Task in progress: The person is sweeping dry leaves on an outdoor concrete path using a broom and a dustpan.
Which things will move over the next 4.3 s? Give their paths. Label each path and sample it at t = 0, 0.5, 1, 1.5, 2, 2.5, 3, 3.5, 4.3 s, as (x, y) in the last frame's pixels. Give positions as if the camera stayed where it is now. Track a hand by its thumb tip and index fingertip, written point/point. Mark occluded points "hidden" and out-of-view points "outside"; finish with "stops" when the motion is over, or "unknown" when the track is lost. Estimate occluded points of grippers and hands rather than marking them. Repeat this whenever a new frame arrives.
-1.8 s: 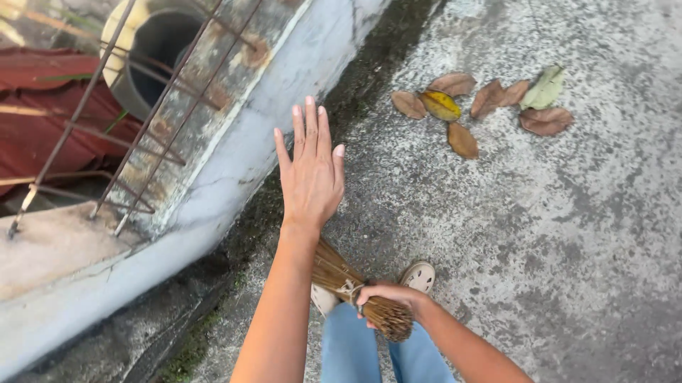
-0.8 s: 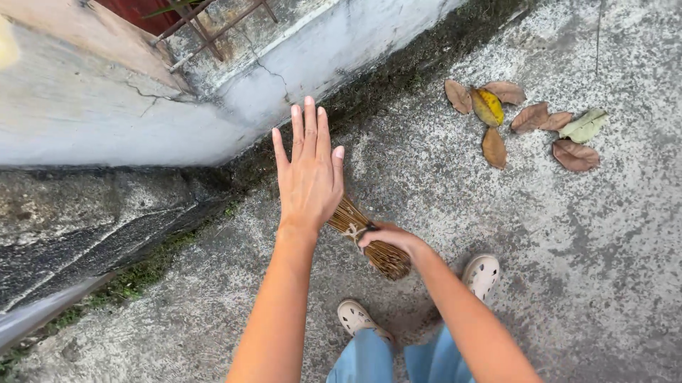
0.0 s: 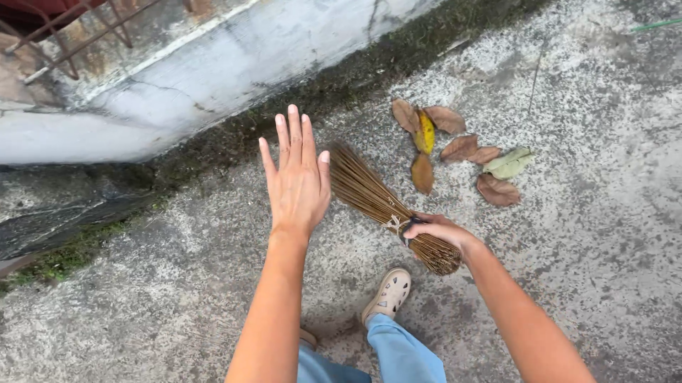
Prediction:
brown stick broom: (394, 218) (494, 179) (551, 193) (578, 237) (581, 295) (513, 287) outside outside outside
yellow leaf: (424, 131) (497, 79) stops
pale green leaf: (508, 163) (508, 163) (553, 158) (633, 147) (655, 81) (615, 79) stops
oval reddish-brown leaf: (405, 115) (493, 44) (501, 47) stops
pointed brown leaf: (444, 119) (519, 100) (530, 78) stops
curled brown leaf: (459, 148) (459, 148) (520, 132) (555, 107) stops
small tan leaf: (485, 155) (485, 155) (526, 143) (552, 124) stops
broad reddish-brown leaf: (498, 190) (498, 190) (498, 190) (524, 181) (627, 104) (628, 98) stops
left hand: (323, 152)/(301, 115) (386, 152)/(370, 112) (450, 147)/(439, 107) (519, 154)/(517, 109) (575, 182)/(588, 140) (606, 243)/(634, 215) outside outside outside
right hand: (408, 233)/(405, 225) (506, 207)/(505, 181) (557, 219)/(561, 197) (591, 270)/(578, 241) (557, 309)/(568, 307) (492, 294)/(495, 289) outside outside outside

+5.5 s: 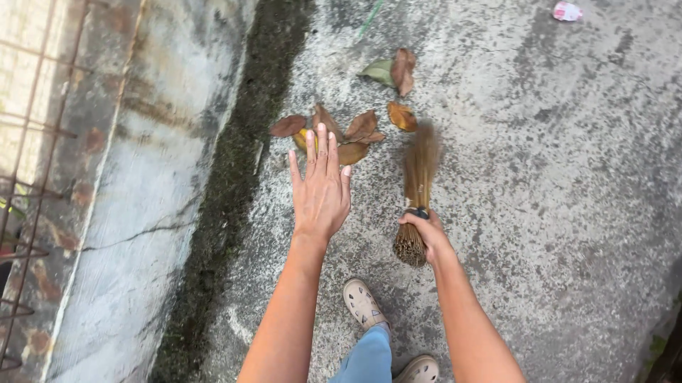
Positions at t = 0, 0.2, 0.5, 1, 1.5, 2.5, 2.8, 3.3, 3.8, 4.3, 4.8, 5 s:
brown stick broom: (417, 200) (394, 173) (346, 214) (324, 181) (381, 148) (468, 69) (471, 56) (440, 30) outside outside (498, 8) outside
yellow leaf: (305, 140) (305, 140) (305, 140) (305, 140) (305, 140) (305, 140) outside outside stops
pale green leaf: (379, 71) (379, 71) (379, 71) (379, 71) (379, 71) (379, 71) (379, 71) (379, 71) (379, 71) (379, 71) (379, 71) (407, 42)
oval reddish-brown leaf: (288, 126) (288, 126) (288, 126) (288, 126) outside outside outside outside hidden hidden hidden hidden
pointed brown leaf: (325, 120) (325, 120) (325, 120) (325, 120) (373, 56) outside outside outside outside stops
oval orange-brown leaf: (352, 153) (352, 153) (352, 153) (352, 153) (365, 22) outside outside outside outside outside stops
curled brown leaf: (362, 126) (355, 115) (354, 112) (354, 112) (354, 112) (374, 52) (390, 26) outside outside outside stops
small tan leaf: (372, 137) (363, 125) (367, 117) (367, 117) (367, 117) hidden hidden hidden hidden hidden hidden hidden
broad reddish-brown leaf: (403, 70) (403, 70) (403, 70) (403, 70) (403, 70) (403, 70) (403, 70) (403, 70) (403, 70) (403, 70) (403, 70) (420, 55)
small orange leaf: (402, 116) (358, 87) (361, 78) (361, 78) (361, 78) hidden hidden (403, 6) outside stops
thin green straw: (370, 19) (370, 19) (370, 19) (370, 19) (370, 19) hidden hidden hidden outside outside outside outside
left hand: (346, 168)/(329, 132) (310, 163)/(287, 131) (261, 179)/(233, 150) (226, 185)/(193, 166) (291, 114)/(258, 94) (375, 32)/(342, 6) (388, 14)/outside outside outside outside outside outside
right hand: (402, 219)/(415, 209) (383, 203)/(396, 187) (361, 246)/(363, 216) (334, 191)/(337, 184) (400, 156)/(392, 150) (484, 80)/(470, 80) (494, 66)/(482, 50) (463, 27)/(448, 44) outside outside outside/(503, 12) outside

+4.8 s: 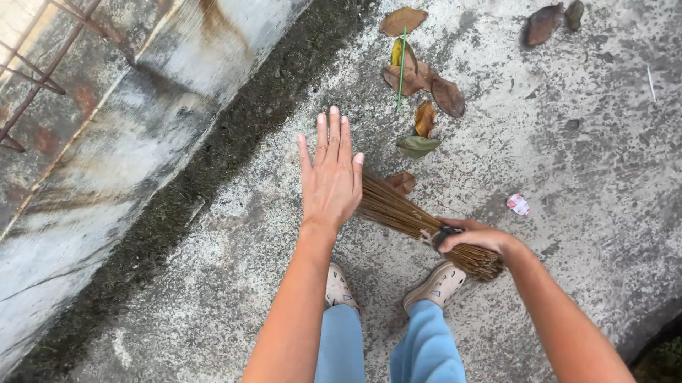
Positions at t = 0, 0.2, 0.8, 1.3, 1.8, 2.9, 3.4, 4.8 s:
brown stick broom: (426, 229) (477, 195) (522, 214) (602, 183) (650, 186) (495, 142) (508, 93) (427, 90)
yellow leaf: (401, 53) (401, 53) (401, 53) (401, 53) (401, 53) (401, 53) (414, 31) outside
pale green leaf: (418, 146) (441, 141) (494, 129) (539, 15) stops
curled brown leaf: (448, 97) (448, 97) (448, 97) (473, 66) stops
broad reddish-brown leaf: (400, 183) (408, 179) (438, 167) (511, 56) stops
small orange leaf: (424, 118) (424, 118) (475, 74) (488, 47) (447, 45) stops
pink and white wrapper: (518, 204) (518, 204) (518, 204) (518, 204) (556, 135) (591, 18) stops
left hand: (359, 154)/(341, 117) (374, 156)/(356, 121) (459, 145)/(440, 109) (520, 146)/(504, 108) (553, 151)/(540, 113) (512, 80)/(494, 36) (469, 18)/outside outside
right hand: (444, 248)/(436, 222) (493, 220)/(490, 189) (543, 235)/(517, 207) (636, 215)/(603, 173) outside/(656, 177) (513, 177)/(495, 139) (531, 106)/(510, 96) (449, 94)/(425, 93)

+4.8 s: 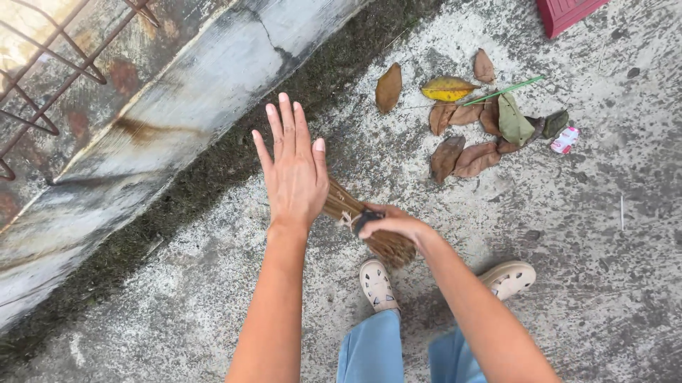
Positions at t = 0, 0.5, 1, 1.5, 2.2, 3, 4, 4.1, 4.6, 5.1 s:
brown stick broom: (354, 215) (471, 153) (514, 140) (553, 141) (542, 141) outside outside stops
yellow leaf: (448, 89) (489, 83) hidden hidden (565, 96) stops
oval orange-brown leaf: (389, 87) (489, 68) (510, 78) (520, 72) (549, 79) stops
thin green straw: (503, 90) (503, 90) (503, 90) (547, 82) (588, 114) stops
left hand: (317, 138)/(294, 103) (354, 131)/(330, 94) (407, 120)/(385, 82) (478, 102)/(454, 63) (442, 106)/(405, 71) (345, 74)/(313, 44) (431, 51)/(413, 20) (428, 48)/(412, 19) (408, 44)/(396, 19) (409, 33)/(398, 7)
right hand: (362, 235)/(361, 207) (478, 172)/(475, 161) (522, 157)/(510, 146) (562, 158)/(543, 153) (565, 143)/(543, 153) outside (440, 56)/(433, 56) (425, 60)/(419, 57) (383, 72)/(380, 72) (398, 62)/(400, 64)

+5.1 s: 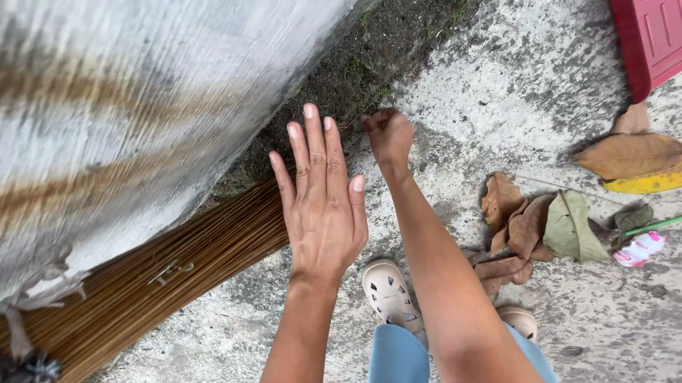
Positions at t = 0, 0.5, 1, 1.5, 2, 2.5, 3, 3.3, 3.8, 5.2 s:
brown stick broom: (80, 324) (80, 324) (80, 324) (80, 324) (80, 324) (80, 324) (80, 324) (222, 375) outside outside
thin green straw: (654, 226) (654, 226) (654, 226) (654, 226) (654, 226) (654, 226) (654, 226) (654, 226) (654, 226) outside
left hand: (354, 172)/(325, 120) (353, 161)/(324, 110) (359, 150)/(330, 99) (362, 147)/(331, 94) (422, 265)/(374, 198) outside outside outside outside outside
right hand: (368, 120)/(372, 119) (394, 102)/(391, 95) (374, 101)/(376, 100) (378, 115)/(385, 119) (506, 206)/(511, 181) (454, 254)/(466, 221) (206, 169)/(209, 177) (301, 215)/(261, 217) outside/(494, 353) outside

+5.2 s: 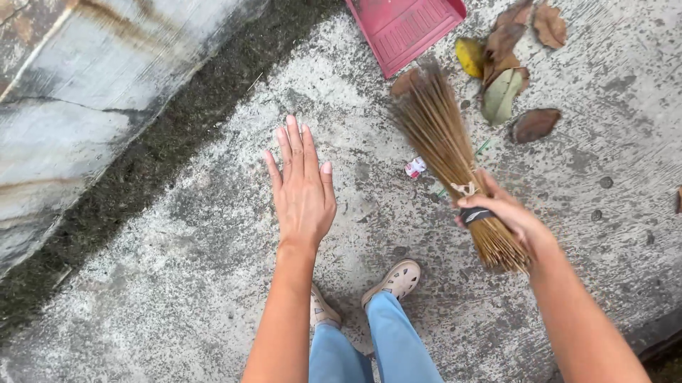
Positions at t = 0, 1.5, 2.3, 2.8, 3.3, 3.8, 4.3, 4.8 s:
brown stick broom: (465, 189) (307, 202) (375, 168) (454, 168) (484, 226) (604, 152) (643, 156) (586, 264)
pale green leaf: (502, 96) (502, 96) (502, 96) (502, 96) (502, 96) (502, 96) (571, 59) outside
dark brown leaf: (535, 124) (554, 125) (554, 125) (554, 125) (554, 125) (554, 125) (554, 125) (583, 100)
small dark green leaf: hidden (437, 158) (441, 159) (441, 159) (441, 159) (548, 51) (594, 36) (671, 11)
pink and white wrapper: (416, 167) (416, 167) (416, 167) (416, 167) (435, 164) (559, 32) outside outside
thin green straw: (480, 150) (471, 155) (471, 155) (471, 155) (471, 155) (471, 155) (501, 126) (531, 96)
left hand: (327, 161)/(302, 126) (204, 193)/(179, 166) (250, 180)/(230, 149) (352, 152)/(334, 114) (447, 138)/(435, 99) (492, 129)/(484, 85) (548, 120)/(546, 73) (603, 85)/(614, 38)
right hand: (462, 203)/(471, 170) (320, 212)/(331, 197) (380, 175)/(389, 167) (460, 176)/(456, 174) (489, 240)/(476, 218) (592, 175)/(591, 142) (616, 193)/(622, 155) (557, 277)/(554, 278)

